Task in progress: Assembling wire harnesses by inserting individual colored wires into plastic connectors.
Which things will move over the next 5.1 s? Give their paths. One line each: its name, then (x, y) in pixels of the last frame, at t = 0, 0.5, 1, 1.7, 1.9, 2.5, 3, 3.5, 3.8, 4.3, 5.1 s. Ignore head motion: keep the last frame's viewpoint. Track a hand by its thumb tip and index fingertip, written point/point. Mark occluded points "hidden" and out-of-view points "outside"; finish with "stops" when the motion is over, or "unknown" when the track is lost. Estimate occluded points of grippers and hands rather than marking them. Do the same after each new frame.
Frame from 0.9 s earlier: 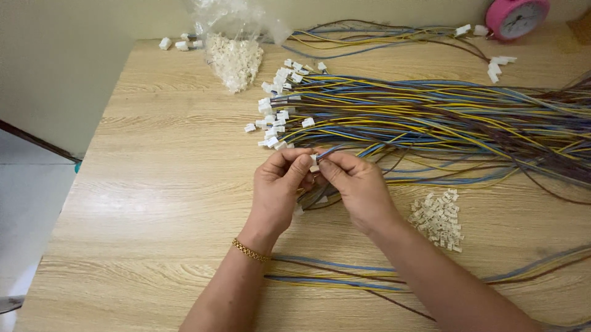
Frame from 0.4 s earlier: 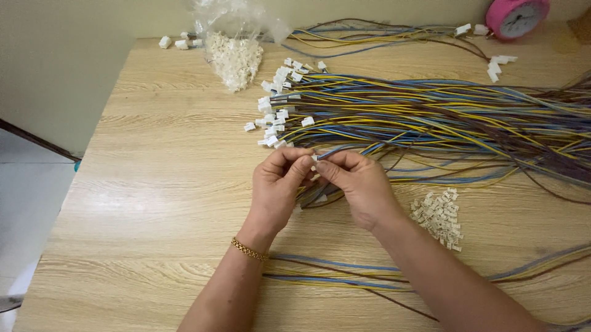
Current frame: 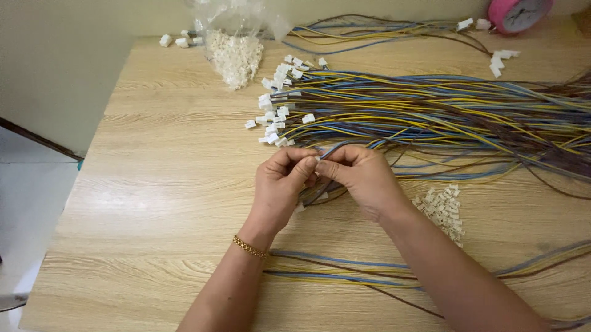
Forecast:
wire harness with white connector: (319, 158) (320, 154) (311, 153) (310, 156) (310, 156) (305, 156) (310, 156) (314, 159) (318, 159) (316, 158) (299, 160)
small white plastic clip: hidden hidden hidden (455, 184) (453, 184) (381, 180) (317, 177) (313, 168) hidden hidden hidden
left hand: (313, 160)/(315, 157) (313, 155)/(316, 151) (301, 147)/(305, 147) (302, 151)/(306, 149) (302, 152)/(304, 149) (297, 152)/(301, 154) (301, 152)/(306, 154) (303, 154)/(310, 153) (310, 157)/(314, 155) (307, 157)/(312, 153) (311, 187)/(312, 185)
right hand: (319, 162)/(320, 168) (323, 156)/(322, 161) (437, 165)/(435, 155) (462, 182)/(459, 176) (455, 185)/(455, 176) (452, 178)/(453, 178) (322, 179)/(317, 172) (324, 164)/(320, 164) (322, 163)/(322, 164) (327, 163)/(326, 166) (348, 183)/(346, 182)

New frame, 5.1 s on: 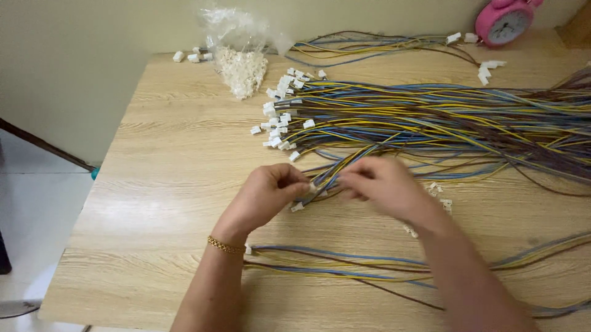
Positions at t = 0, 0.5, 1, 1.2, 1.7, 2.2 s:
left hand: (308, 182)/(309, 180) (295, 166)/(286, 160) (300, 168)/(292, 160) (328, 213)/(308, 176) (320, 220)/(313, 188) (357, 280)/(359, 258)
right hand: (343, 177)/(341, 178) (460, 191)/(454, 183) (493, 250)/(492, 242) (484, 257)/(486, 245) (475, 249)/(479, 239) (413, 237)/(419, 185)

